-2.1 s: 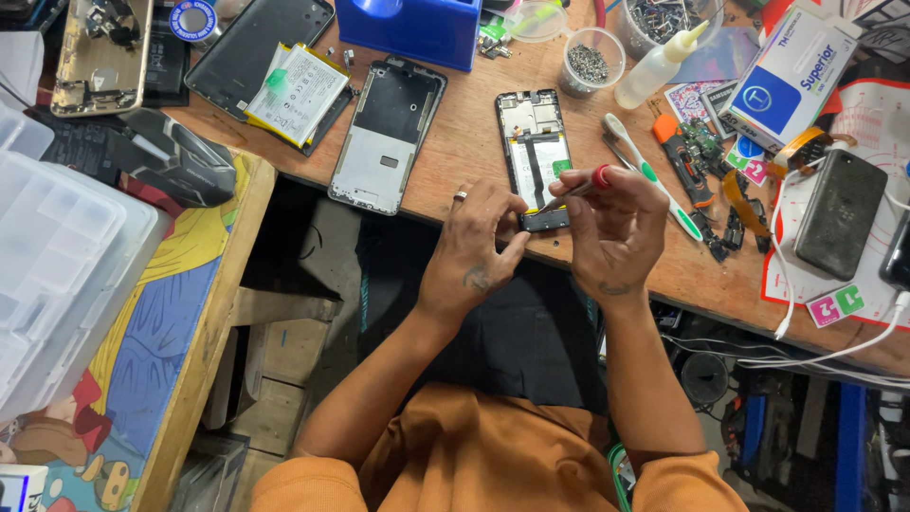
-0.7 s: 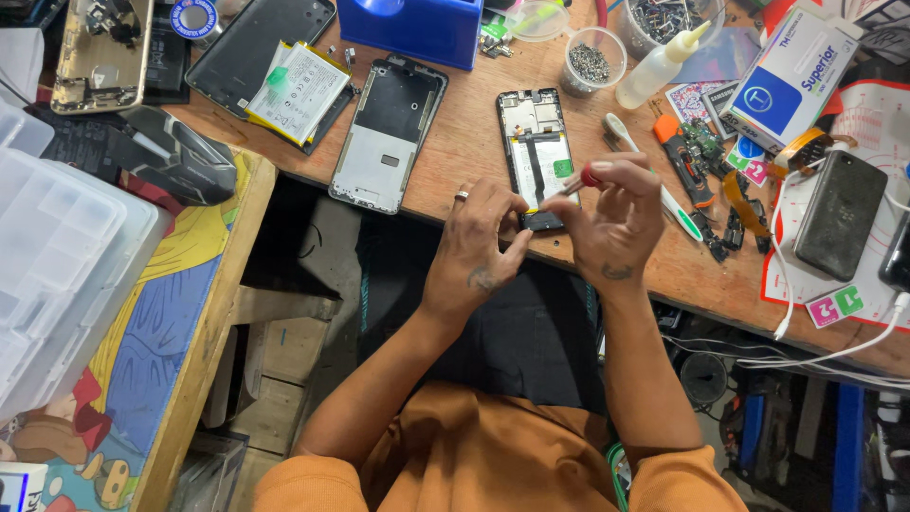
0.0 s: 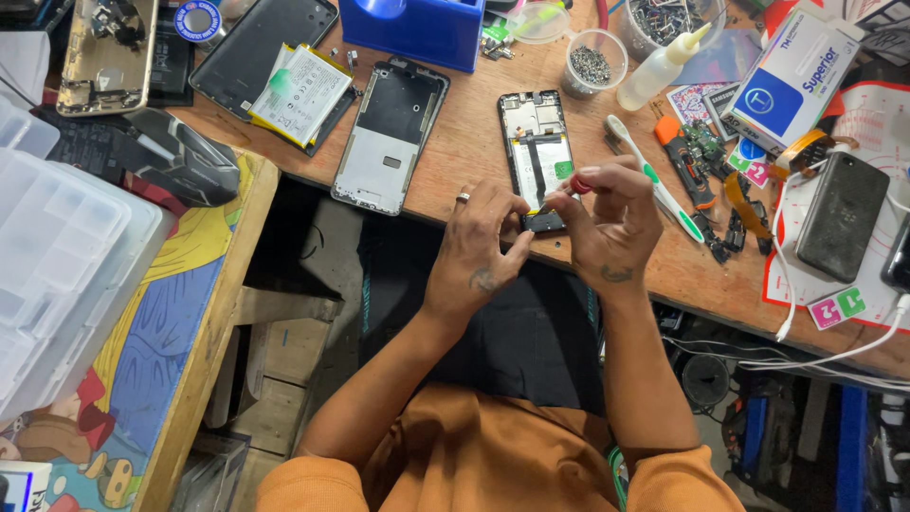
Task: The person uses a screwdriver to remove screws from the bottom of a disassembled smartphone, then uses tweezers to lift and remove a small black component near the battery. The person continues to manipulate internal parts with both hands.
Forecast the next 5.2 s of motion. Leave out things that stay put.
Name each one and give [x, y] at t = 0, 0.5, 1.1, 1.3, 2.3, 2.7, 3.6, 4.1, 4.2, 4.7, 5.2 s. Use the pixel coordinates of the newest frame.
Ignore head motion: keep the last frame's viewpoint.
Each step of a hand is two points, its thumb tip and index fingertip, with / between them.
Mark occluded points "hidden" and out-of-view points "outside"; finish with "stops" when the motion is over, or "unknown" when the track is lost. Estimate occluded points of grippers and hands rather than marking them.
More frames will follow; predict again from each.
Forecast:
red-capped precision screwdriver: [567, 191] [568, 186] [617, 181] [606, 210] [626, 213] [616, 208] [596, 218] [588, 219] [589, 215] [700, 171] [652, 166]
left hand: [530, 234]/[523, 213] [530, 234]/[525, 212] [539, 238]/[529, 208] [539, 237]/[529, 209] [546, 241]/[537, 212] [553, 239]/[540, 212] [551, 238]/[538, 214] [552, 240]/[537, 213] [552, 240]/[537, 213] [556, 240]/[546, 214] [568, 240]/[559, 220]
right hand: [547, 191]/[588, 165] [568, 193]/[595, 160] [603, 196]/[602, 179] [578, 235]/[590, 209] [601, 217]/[605, 209] [578, 234]/[590, 221] [586, 234]/[584, 219] [575, 237]/[571, 217] [571, 239]/[568, 210] [675, 170]/[649, 173] [606, 202]/[615, 169]

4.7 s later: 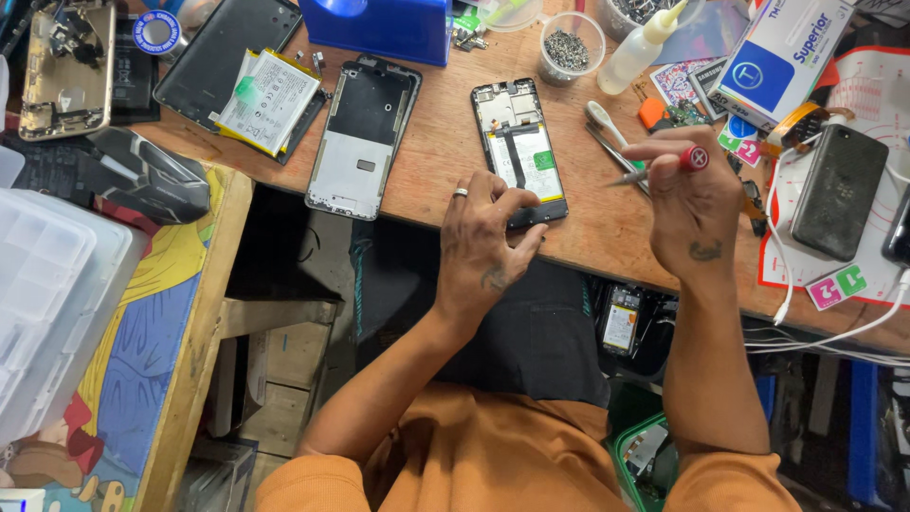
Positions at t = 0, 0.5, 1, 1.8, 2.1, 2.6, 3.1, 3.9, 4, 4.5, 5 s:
red-capped precision screwdriver: [657, 169] [608, 161] [638, 140] stops
metal tweezers: [609, 148] [609, 148] [634, 165] [677, 181] [649, 194] [635, 194] [649, 201] [667, 205] [656, 216] [647, 223] [640, 242]
right hand: [658, 153]/[633, 156] [593, 188]/[601, 153] [632, 184]/[642, 161] [618, 191]/[626, 183] [600, 205]/[605, 197] [589, 205]/[595, 201] [602, 209]/[608, 206] [612, 209]/[621, 207] [604, 218]/[611, 217] [594, 218]/[603, 217] [599, 235]/[605, 232]

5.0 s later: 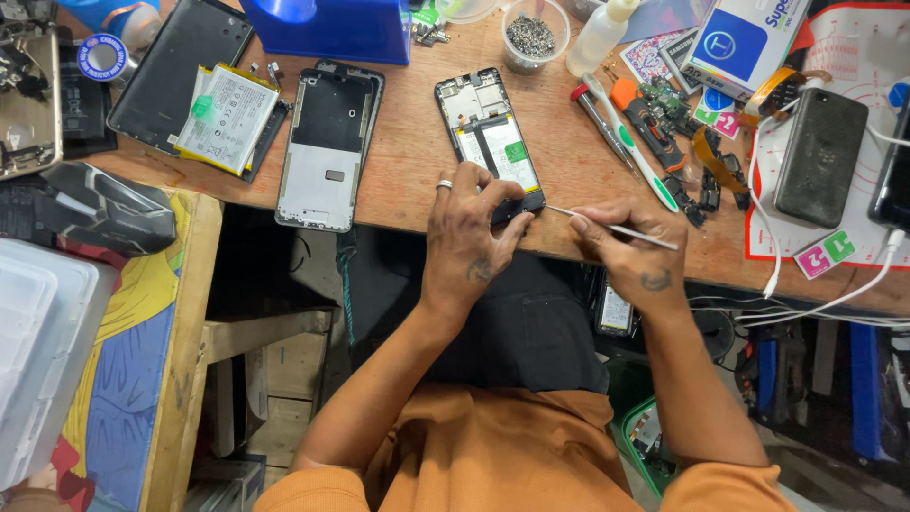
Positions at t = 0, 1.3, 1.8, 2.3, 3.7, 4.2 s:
metal tweezers: [613, 228] [587, 218] [570, 192] [557, 188] [558, 179] [559, 210]
left hand: [529, 219]/[517, 193] [525, 226]/[518, 201] [525, 223]/[517, 200] [524, 221]/[515, 198] [524, 222]/[511, 193] [513, 230]/[500, 191]
right hand: [579, 218]/[585, 214] [591, 234]/[586, 219] [585, 209]/[579, 194] [593, 194]/[572, 190] [571, 186]/[557, 178] [588, 217]/[576, 209]

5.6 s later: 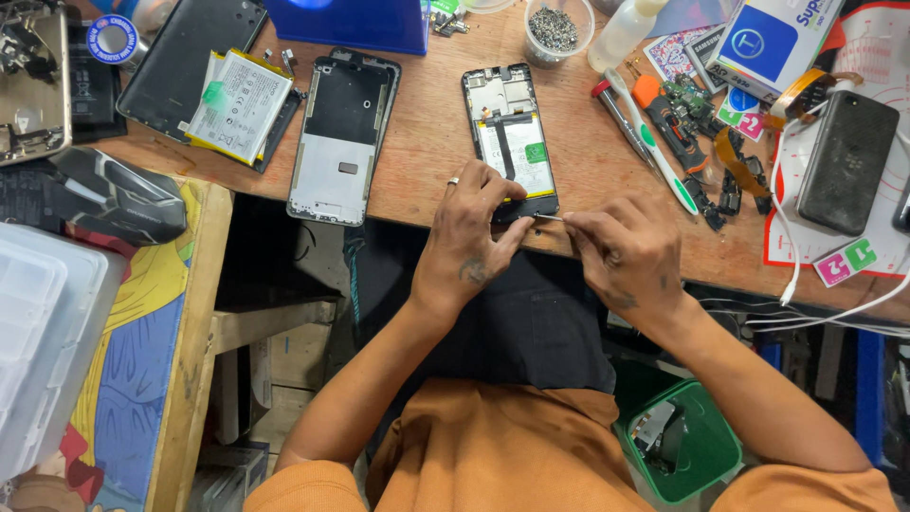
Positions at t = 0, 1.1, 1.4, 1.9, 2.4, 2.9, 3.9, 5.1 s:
metal tweezers: [560, 218] [583, 217] [582, 215] [597, 178] [605, 158] stops
left hand: [528, 220]/[520, 193] [532, 218]/[522, 199] [534, 217]/[525, 199] [530, 214]/[522, 200] [527, 211]/[523, 190] [527, 207]/[523, 189] [490, 226]/[485, 184] [497, 225]/[486, 176]
right hand: [573, 228]/[572, 218] [588, 224]/[584, 213] [592, 223]/[586, 212] [610, 190]/[612, 182] [554, 222]/[537, 190] [540, 208]/[534, 186] [542, 212]/[536, 184] [544, 206]/[540, 175]

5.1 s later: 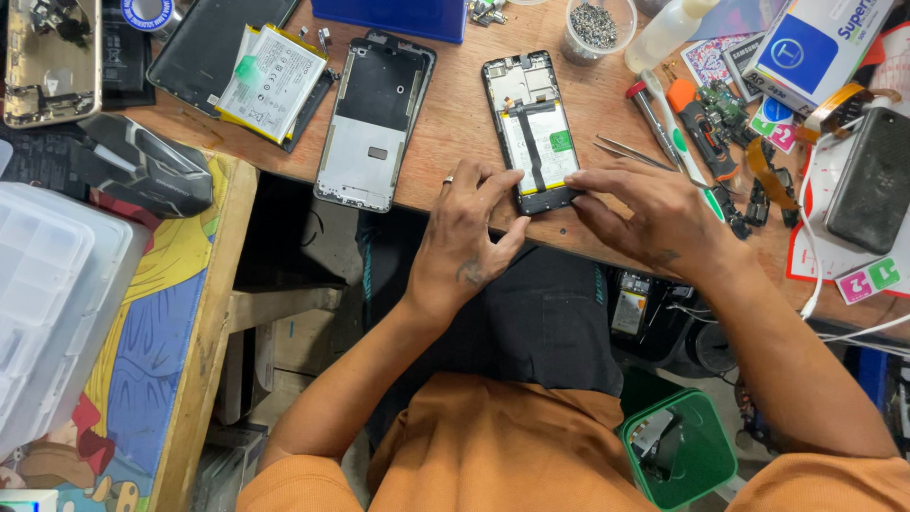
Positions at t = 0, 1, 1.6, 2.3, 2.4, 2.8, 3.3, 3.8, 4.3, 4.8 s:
left hand: [525, 221]/[517, 171] [525, 218]/[516, 170] [526, 215]/[516, 174] [522, 215]/[516, 167] [523, 216]/[517, 166] [522, 216]/[517, 168] [523, 217]/[516, 169] [525, 207]/[518, 188] [535, 210]/[536, 199] [540, 208]/[537, 207]
right hand: [575, 205]/[574, 174] [571, 226]/[553, 195] [562, 230]/[544, 196] [566, 209]/[541, 187] [570, 205]/[546, 187] [576, 210]/[547, 187] [571, 223]/[539, 188] [561, 219]/[546, 194] [563, 224]/[551, 191] [565, 218]/[560, 200]

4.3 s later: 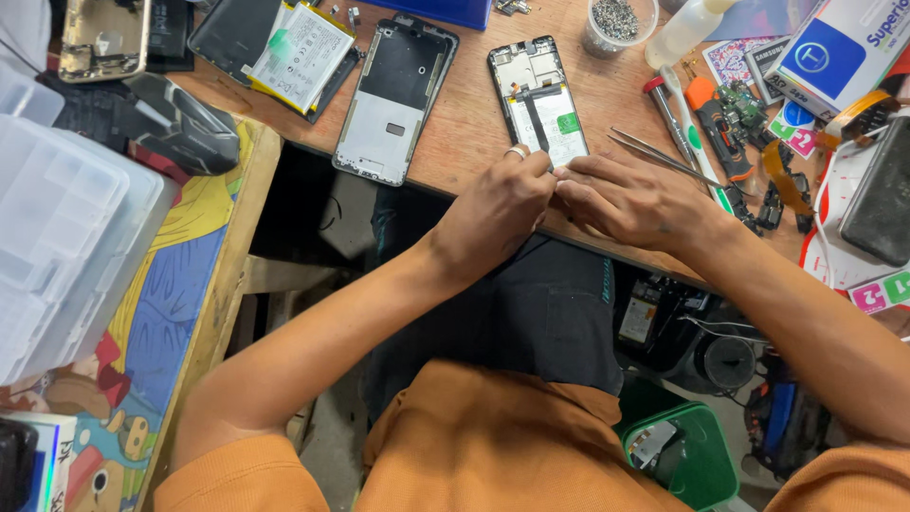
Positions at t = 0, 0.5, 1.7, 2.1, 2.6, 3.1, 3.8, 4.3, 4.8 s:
left hand: [544, 196]/[546, 187] [549, 196]/[546, 195] [529, 205]/[551, 186] [535, 197]/[557, 174] [535, 189]/[552, 164] [536, 187]/[542, 176] [537, 190]/[550, 173] [538, 190]/[554, 173] [542, 189]/[561, 170]
right hand: [571, 215]/[561, 182] [573, 208]/[569, 189] [571, 205]/[578, 193] [573, 199]/[583, 192] [675, 186]/[685, 162] [662, 185]/[668, 169] [568, 191]/[554, 172] [564, 196]/[560, 182] [567, 191]/[561, 176]

